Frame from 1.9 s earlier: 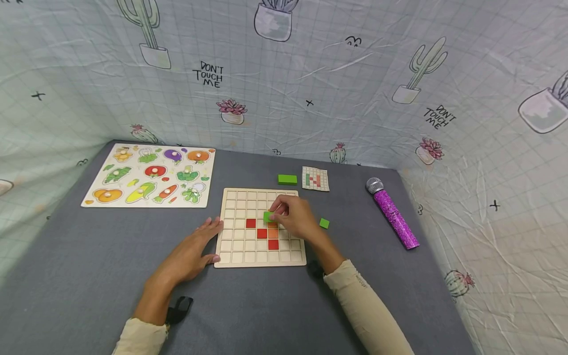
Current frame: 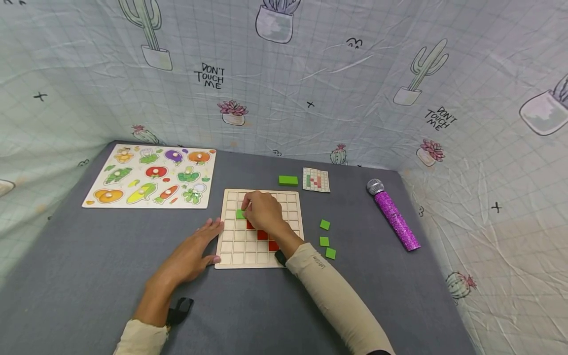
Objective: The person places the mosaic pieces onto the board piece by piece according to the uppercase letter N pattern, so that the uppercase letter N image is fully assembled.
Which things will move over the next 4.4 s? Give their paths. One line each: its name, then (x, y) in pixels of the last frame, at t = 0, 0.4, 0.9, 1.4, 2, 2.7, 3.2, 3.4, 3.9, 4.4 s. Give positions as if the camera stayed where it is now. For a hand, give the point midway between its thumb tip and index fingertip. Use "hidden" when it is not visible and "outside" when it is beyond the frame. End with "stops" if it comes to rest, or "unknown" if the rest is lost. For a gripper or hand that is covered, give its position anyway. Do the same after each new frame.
green square tile: (325, 225) (325, 225) (325, 225) (325, 225) hidden hidden (324, 224) (324, 225) (322, 227) (305, 230)
right hand: (242, 212) (243, 214) (256, 214) (274, 217) (296, 222) (317, 228) (323, 227) (323, 226) (320, 226) (303, 229)

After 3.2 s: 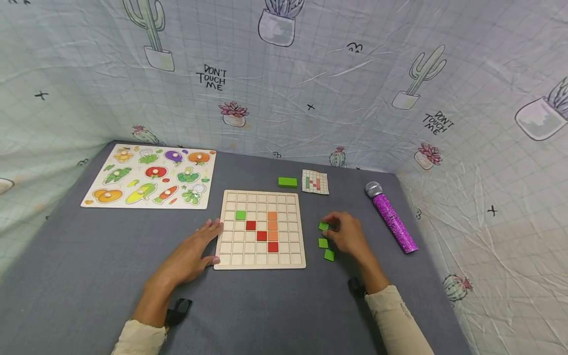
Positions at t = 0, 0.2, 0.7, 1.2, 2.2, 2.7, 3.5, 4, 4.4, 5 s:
green square tile: (323, 226) (324, 227) (321, 228) (304, 231) (267, 232) (255, 232) (244, 226) (240, 226) stops
right hand: (322, 228) (322, 227) (319, 227) (302, 230) (267, 231) (254, 231) (244, 225) stops

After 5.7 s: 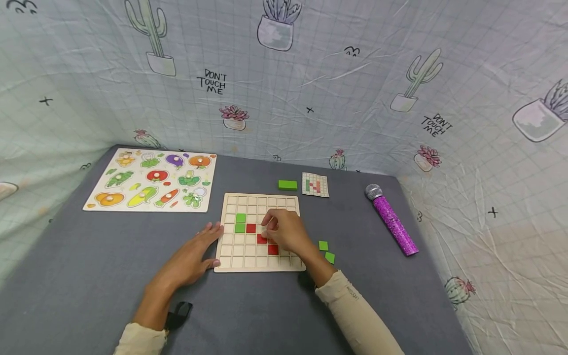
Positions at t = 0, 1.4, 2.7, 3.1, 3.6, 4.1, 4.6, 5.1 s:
green square tile: (323, 246) hidden (326, 248) (321, 243) (307, 242) (290, 239) (271, 238) (260, 238)
right hand: (261, 231) (309, 241) (323, 247) (319, 244) (306, 240) (290, 237) (271, 237) (260, 237)

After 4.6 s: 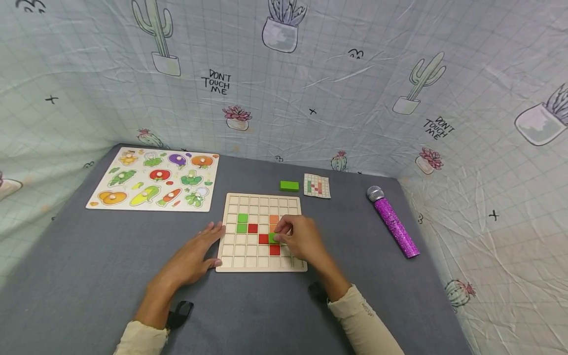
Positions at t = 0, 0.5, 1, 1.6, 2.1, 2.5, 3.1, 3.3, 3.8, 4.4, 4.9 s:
green square tile: (273, 239) (262, 239) (251, 238) (240, 239) stops
right hand: (273, 238) (262, 238) (251, 237) (240, 236) (240, 235) (241, 238) (246, 239) (252, 239) (275, 243) (301, 246) (315, 256)

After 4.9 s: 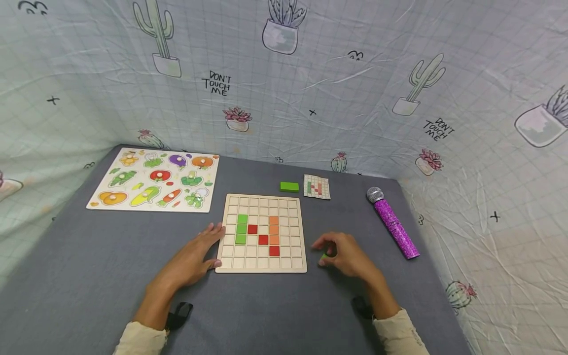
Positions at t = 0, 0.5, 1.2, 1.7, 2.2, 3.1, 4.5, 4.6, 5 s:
green square tile: (325, 257) (325, 259) (322, 262) (311, 258) (295, 262) (268, 259) (239, 257) stops
right hand: (315, 257) (320, 262) (318, 265) (308, 259) (296, 261) (268, 259) (239, 255) stops

